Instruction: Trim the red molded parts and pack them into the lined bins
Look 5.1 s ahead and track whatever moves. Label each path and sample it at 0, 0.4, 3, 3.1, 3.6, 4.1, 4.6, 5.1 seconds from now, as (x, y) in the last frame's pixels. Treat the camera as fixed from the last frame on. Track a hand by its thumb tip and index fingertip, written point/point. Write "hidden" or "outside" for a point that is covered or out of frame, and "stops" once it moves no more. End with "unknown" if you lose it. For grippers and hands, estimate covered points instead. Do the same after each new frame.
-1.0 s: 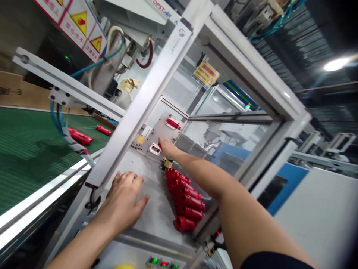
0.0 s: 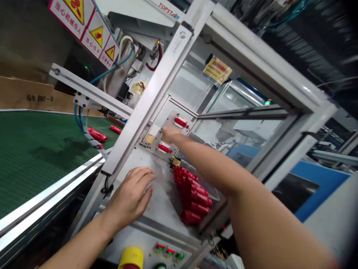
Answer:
left hand: (151, 189)/(158, 180) (86, 262)/(92, 251) unknown
right hand: (160, 140)/(164, 137) outside unknown

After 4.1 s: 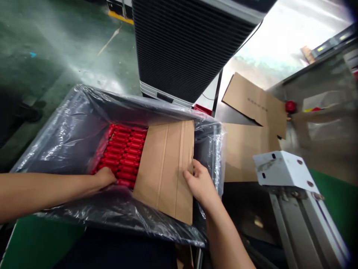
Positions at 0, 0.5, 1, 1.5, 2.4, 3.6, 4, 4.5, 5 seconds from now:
red molded tube part: hidden hidden hidden hidden hidden (127, 177) (127, 178) (126, 170) (128, 183)
left hand: (121, 180)/(117, 181) (123, 184)/(121, 181) (120, 187)/(118, 184) (121, 187)/(120, 183) (116, 185)/(116, 182) (119, 182)/(121, 176) (122, 180)/(122, 176) (124, 173)/(121, 175) (133, 178)/(128, 178)
right hand: (184, 171)/(181, 164) (181, 171)/(178, 164) (181, 171)/(178, 164) (180, 171)/(176, 164) stops

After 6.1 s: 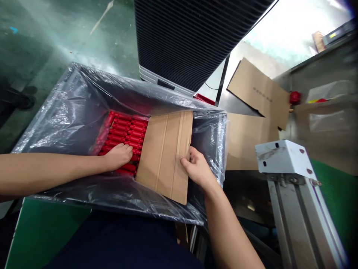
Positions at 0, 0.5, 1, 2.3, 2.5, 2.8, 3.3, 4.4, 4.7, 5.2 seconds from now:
red molded tube part: (133, 157) (131, 152) (127, 156) (126, 159) stops
red molded tube part: hidden hidden (132, 147) (131, 148) (130, 149) (131, 154) stops
left hand: (130, 159)/(129, 156) (129, 156)/(129, 155) (128, 159)/(127, 157) (131, 152)/(133, 152) (131, 152)/(131, 151) (131, 157)/(130, 154) (136, 147)/(135, 143) (131, 151)/(131, 147) (137, 141)/(137, 136) (136, 139)/(136, 139)

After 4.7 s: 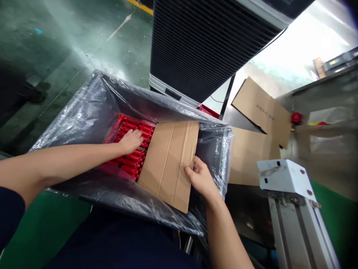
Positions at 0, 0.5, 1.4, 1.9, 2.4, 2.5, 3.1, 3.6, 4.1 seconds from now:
left hand: (143, 145)/(143, 141) (142, 143)/(142, 143) (139, 144)/(139, 140) (143, 138)/(142, 134) (142, 137)/(141, 136) (141, 137)/(140, 134) (145, 135)/(145, 129) (144, 133)/(142, 133) (143, 130)/(142, 129)

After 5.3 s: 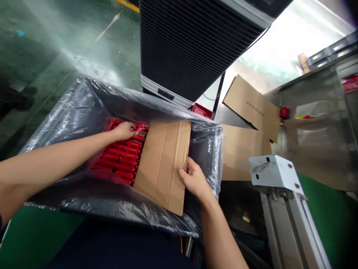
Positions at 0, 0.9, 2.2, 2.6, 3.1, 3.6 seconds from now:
brown cardboard divider sheet: (164, 164) (164, 166) (164, 165) (154, 167) (105, 157) (121, 157)
left hand: (139, 133)/(137, 131) (140, 131)/(139, 128) (142, 132)/(140, 127) (113, 137)/(122, 134) (56, 118)/(51, 119) (126, 135)/(124, 125)
right hand: (178, 170)/(176, 160) (178, 169)/(176, 160) (178, 170)/(176, 160) (165, 164)/(163, 156) (98, 146)/(104, 141) (110, 161)/(113, 144)

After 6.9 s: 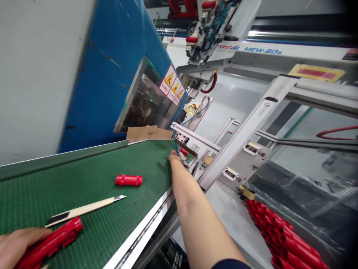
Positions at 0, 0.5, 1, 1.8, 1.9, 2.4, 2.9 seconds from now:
red molded tube part: (175, 154) (125, 174) (119, 214) outside outside outside outside
right hand: (168, 149)/(172, 147) (127, 177)/(125, 170) (117, 223)/(113, 211) outside outside outside outside

